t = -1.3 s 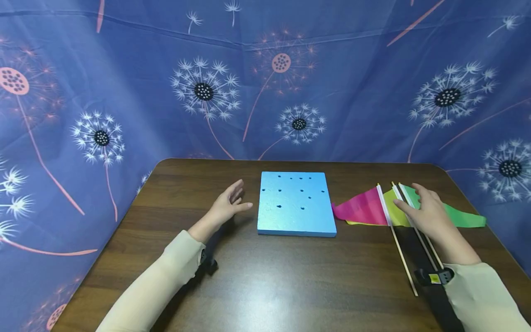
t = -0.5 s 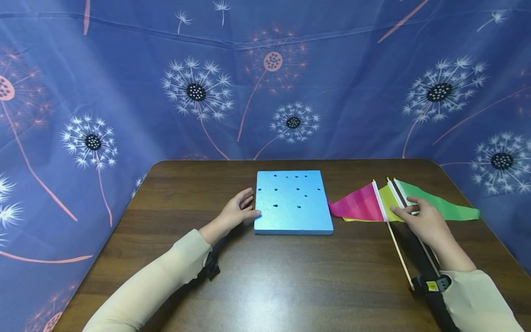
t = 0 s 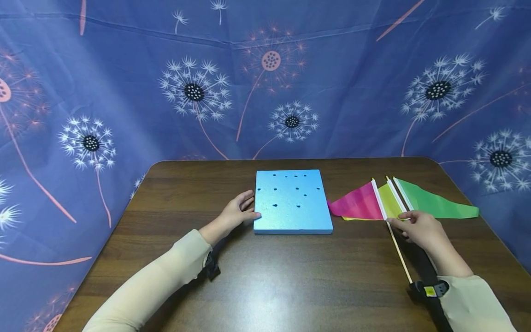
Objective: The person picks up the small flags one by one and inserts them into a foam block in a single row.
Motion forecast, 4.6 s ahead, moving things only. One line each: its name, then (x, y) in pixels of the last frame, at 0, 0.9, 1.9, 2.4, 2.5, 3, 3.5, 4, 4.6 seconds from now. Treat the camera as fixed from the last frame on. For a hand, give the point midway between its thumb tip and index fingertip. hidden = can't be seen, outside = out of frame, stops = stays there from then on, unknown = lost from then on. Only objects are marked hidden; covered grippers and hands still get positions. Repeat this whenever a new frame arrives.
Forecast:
pink flag: (362, 204) (363, 203) (369, 200) (374, 191) (374, 186) (382, 177) (379, 143) (374, 117) (366, 109)
right hand: (403, 221) (401, 236) (405, 237) (404, 225) (402, 220) (392, 204) (384, 179) (368, 154) (353, 143)

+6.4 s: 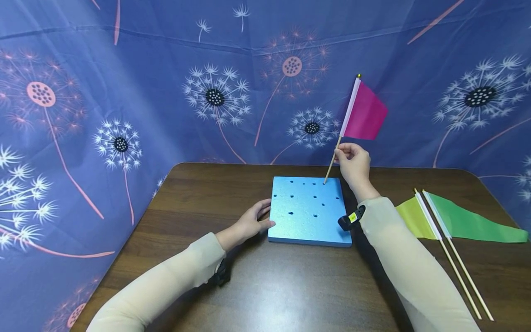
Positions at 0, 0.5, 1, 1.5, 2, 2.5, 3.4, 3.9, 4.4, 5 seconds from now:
pink flag: (362, 114) (354, 117) (352, 116) (353, 116) (355, 117) (353, 116) (367, 121) (372, 122) stops
right hand: (343, 148) (338, 151) (337, 151) (338, 152) (337, 151) (337, 150) (344, 152) (347, 153) (348, 154) (358, 156)

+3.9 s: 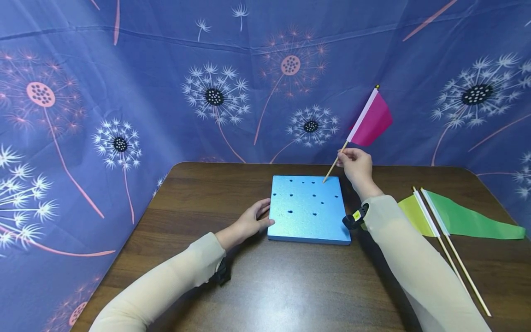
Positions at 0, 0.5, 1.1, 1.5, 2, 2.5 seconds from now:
right hand: (346, 152) (347, 153) (356, 154) (370, 159) (386, 170) (405, 183)

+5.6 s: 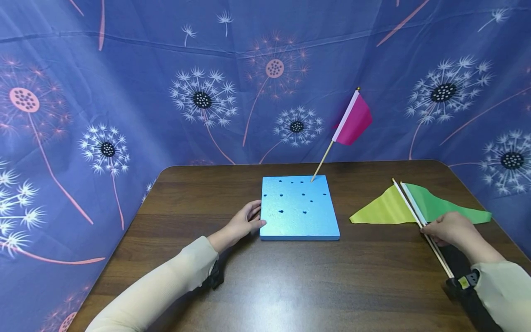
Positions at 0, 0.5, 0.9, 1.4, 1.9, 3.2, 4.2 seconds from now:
yellow flag: hidden hidden hidden (405, 165) (401, 147) (346, 131) (318, 130)

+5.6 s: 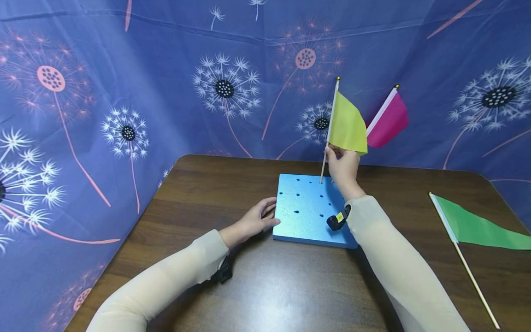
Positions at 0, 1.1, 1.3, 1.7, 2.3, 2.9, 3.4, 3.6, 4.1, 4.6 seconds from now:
right hand: (335, 146) (332, 147) (332, 146) (332, 146) (333, 147) (335, 153) (340, 160) (345, 162) (363, 165) (386, 174)

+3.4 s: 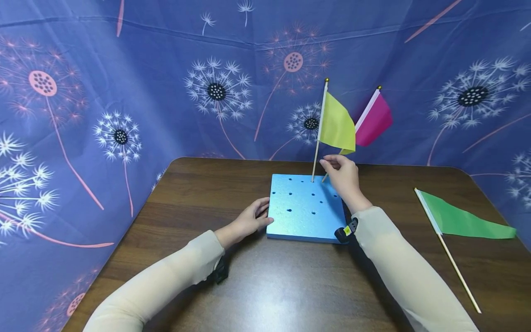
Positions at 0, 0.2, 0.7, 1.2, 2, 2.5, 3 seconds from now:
right hand: (329, 159) (334, 160) (350, 163) (372, 170) (407, 186) (432, 203) (457, 226)

